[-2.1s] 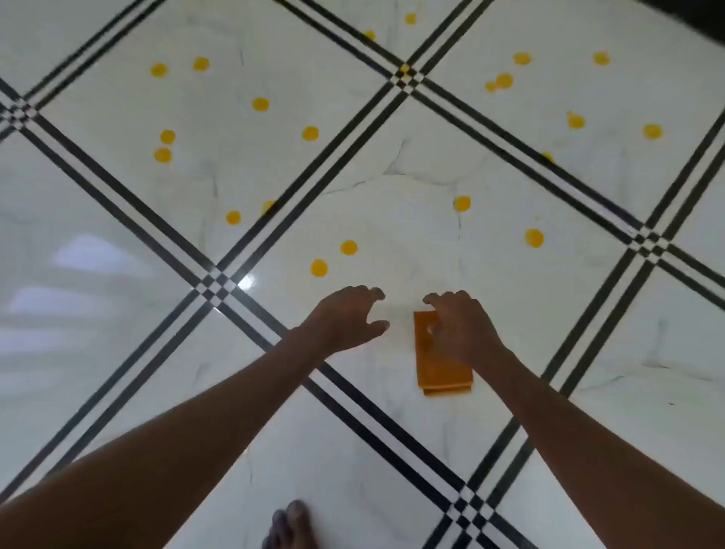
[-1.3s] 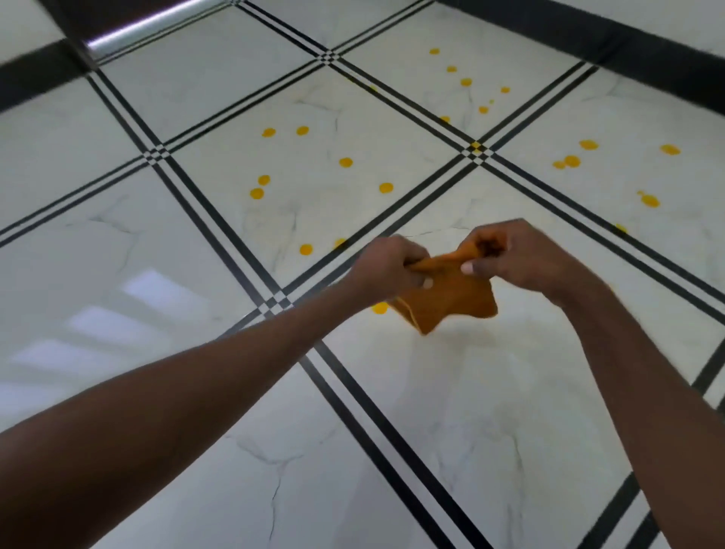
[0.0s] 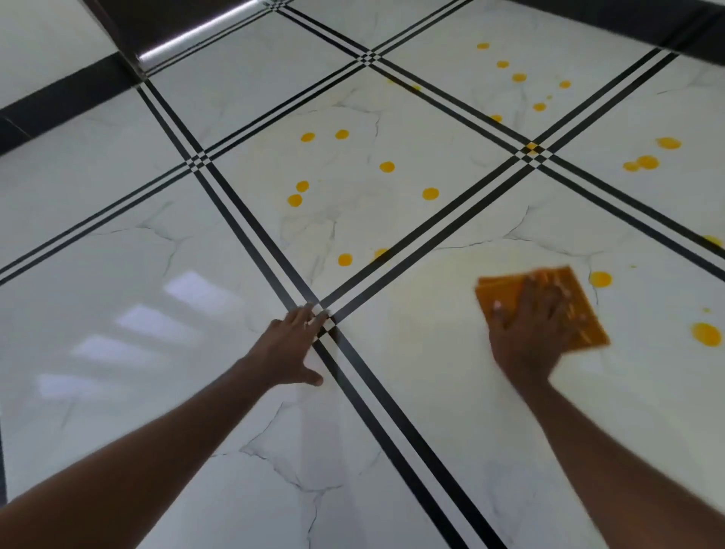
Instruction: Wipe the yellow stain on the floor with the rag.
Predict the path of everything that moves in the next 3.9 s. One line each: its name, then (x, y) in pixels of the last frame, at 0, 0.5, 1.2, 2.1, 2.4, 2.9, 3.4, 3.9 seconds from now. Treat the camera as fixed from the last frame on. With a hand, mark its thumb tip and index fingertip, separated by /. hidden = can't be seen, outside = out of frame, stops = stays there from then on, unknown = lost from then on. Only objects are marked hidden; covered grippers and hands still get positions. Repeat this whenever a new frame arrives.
orange cloth rag: (542, 311) (493, 317) (444, 313) (667, 354) (664, 289) (633, 306) (625, 325) (664, 352)
left hand: (324, 379)/(326, 305) (363, 385)/(368, 305) (367, 374)/(372, 300) (487, 379)/(471, 283) (502, 383)/(470, 284) (487, 382)/(471, 286) (482, 381)/(470, 287) (481, 384)/(465, 295)
right hand: (499, 303)/(534, 281) (454, 313)/(486, 284) (424, 329)/(426, 292) (614, 353)/(639, 323) (617, 294)/(638, 269) (591, 314)/(611, 283) (582, 333)/(603, 296) (610, 352)/(639, 322)

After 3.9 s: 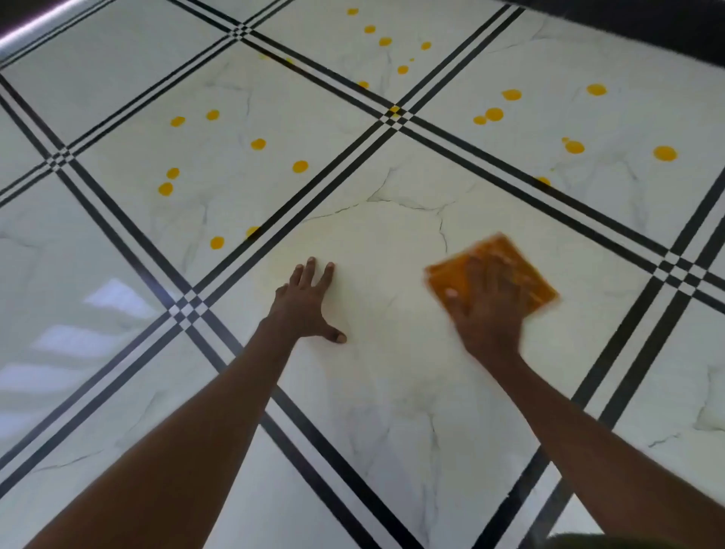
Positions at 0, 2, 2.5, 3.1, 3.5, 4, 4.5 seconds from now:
orange cloth rag: (492, 285) (518, 182) (449, 173) (520, 105) (487, 175) (614, 177) (681, 183)
left hand: (344, 342)/(327, 261) (370, 280)/(358, 202) (373, 257)/(361, 193) (409, 186)/(392, 167) (425, 181)/(415, 152) (448, 222)/(444, 160) (466, 205)/(462, 141)
right hand: (452, 293)/(478, 263) (474, 185)/(508, 168) (463, 159)/(486, 136) (513, 100)/(512, 96) (459, 167)/(461, 160) (583, 160)/(620, 157) (654, 161)/(699, 162)

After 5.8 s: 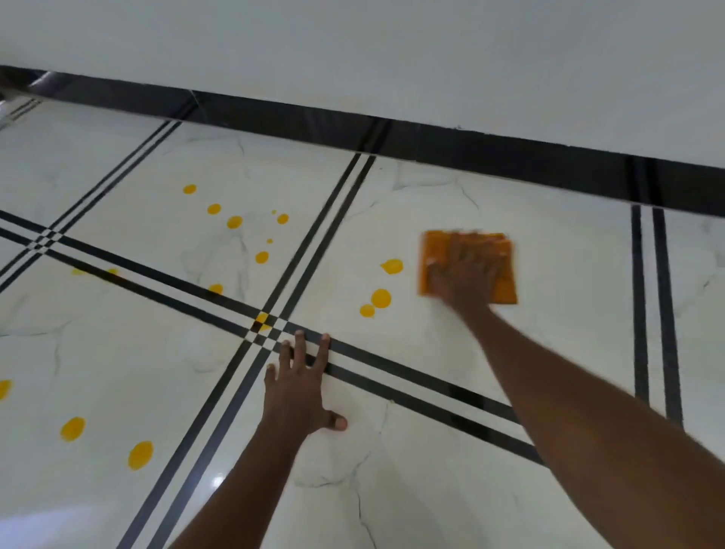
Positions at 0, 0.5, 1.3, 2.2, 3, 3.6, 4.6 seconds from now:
orange cloth rag: (468, 267) (496, 267) (386, 315) (508, 288) (433, 304) (459, 304) (334, 392)
left hand: (345, 417)/(323, 330) (344, 417)/(321, 330) (341, 417)/(322, 329) (345, 416)/(321, 326) (328, 428)/(287, 377) (320, 442)/(285, 388) outside/(209, 463)
right hand: (434, 262)/(459, 243) (455, 258)/(481, 240) (353, 327)/(360, 286) (472, 290)/(492, 262) (393, 310)/(414, 278) (417, 308)/(437, 278) (300, 418)/(296, 373)

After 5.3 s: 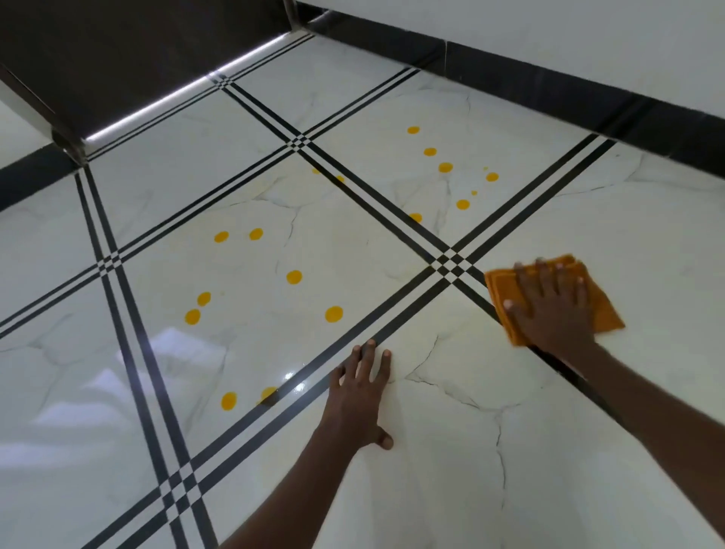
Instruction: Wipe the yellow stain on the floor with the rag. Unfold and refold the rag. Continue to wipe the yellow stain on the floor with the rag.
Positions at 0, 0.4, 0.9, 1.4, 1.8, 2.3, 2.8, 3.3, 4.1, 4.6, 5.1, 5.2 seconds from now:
orange cloth rag: (552, 300) (467, 313) (426, 338) (353, 235) (336, 221) (384, 160) (367, 256) (365, 269) (274, 257) (274, 350) (318, 365) (287, 402)
left hand: (393, 439)/(385, 346) (392, 440)/(385, 348) (353, 365)/(338, 343) (320, 232)/(312, 225) (302, 181)/(294, 187) (364, 161)/(373, 123) (343, 207)/(330, 203) (318, 228)/(301, 179) (224, 230)/(215, 227) (242, 380)/(256, 373) (196, 369)/(174, 346) (197, 369)/(177, 346)
right hand: (508, 304)/(523, 275) (432, 320)/(435, 285) (396, 351)/(380, 321) (321, 179)/(321, 165) (359, 161)/(370, 158) (367, 9)/(366, 16) (428, 208)/(429, 211) (403, 212)/(404, 169) (313, 184)/(316, 185) (322, 351)/(326, 358) (302, 369)/(324, 333) (271, 404)/(294, 364)

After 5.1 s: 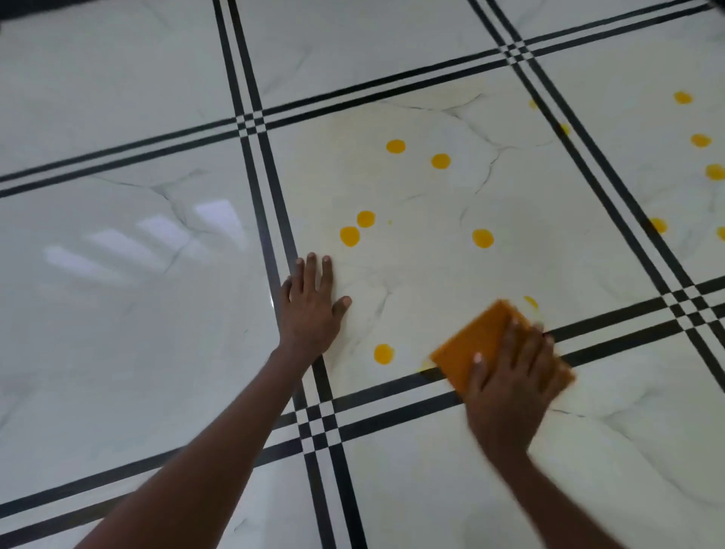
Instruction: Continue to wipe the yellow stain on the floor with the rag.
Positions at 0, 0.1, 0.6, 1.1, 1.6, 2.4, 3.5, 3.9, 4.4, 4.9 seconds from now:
orange cloth rag: (502, 362) (458, 388) (485, 334) (476, 308) (544, 301) (421, 354) (435, 262) (357, 282) (377, 302) (401, 282)
left hand: (344, 299)/(322, 262) (345, 299)/(324, 262) (331, 297)/(321, 257) (333, 296)/(322, 257) (333, 297)/(324, 255) (333, 298)/(322, 254) (312, 299)/(290, 222) (313, 300)/(292, 223) (313, 301)/(294, 224) (312, 258)/(298, 205)
right hand: (481, 358)/(517, 327) (436, 381)/(473, 348) (463, 330)/(494, 297) (455, 302)/(485, 270) (528, 282)/(564, 265) (399, 346)/(425, 304) (420, 268)/(428, 231) (340, 289)/(334, 243) (355, 305)/(368, 259) (378, 287)/(399, 244)

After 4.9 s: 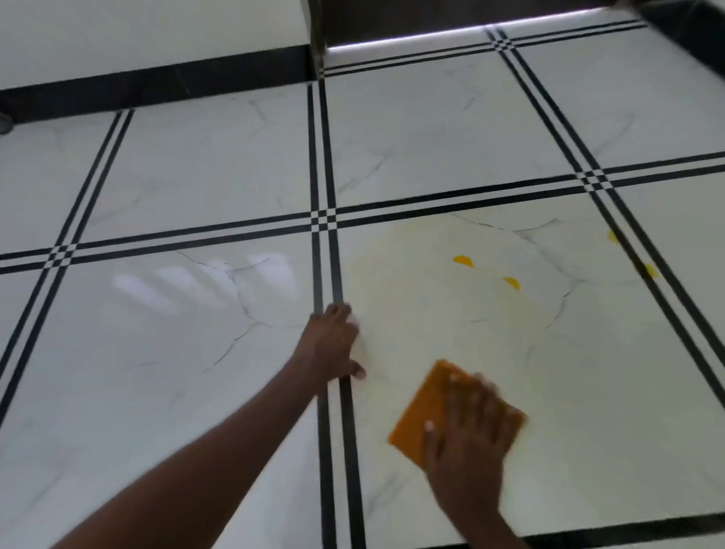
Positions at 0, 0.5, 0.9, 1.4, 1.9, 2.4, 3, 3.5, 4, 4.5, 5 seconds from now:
orange cloth rag: (457, 423) (552, 360) (506, 273) (481, 349) (552, 370) (575, 275) (656, 288) (627, 276) (611, 292) (597, 320) outside
left hand: (364, 374)/(357, 313) (360, 367)/(363, 282) (357, 367)/(363, 284) (409, 303)/(388, 276) (499, 368)/(480, 287) (493, 368)/(481, 287) (498, 369)/(486, 284) (495, 370)/(484, 285) (490, 366)/(484, 285) stops
right hand: (431, 423)/(459, 377) (524, 348)/(560, 330) (488, 272)/(508, 252) (466, 359)/(463, 313) (530, 375)/(535, 328) (540, 289)/(563, 252) (625, 291)/(642, 272) (599, 285)/(613, 261) (579, 299)/(598, 275) (619, 306)/(632, 301) outside

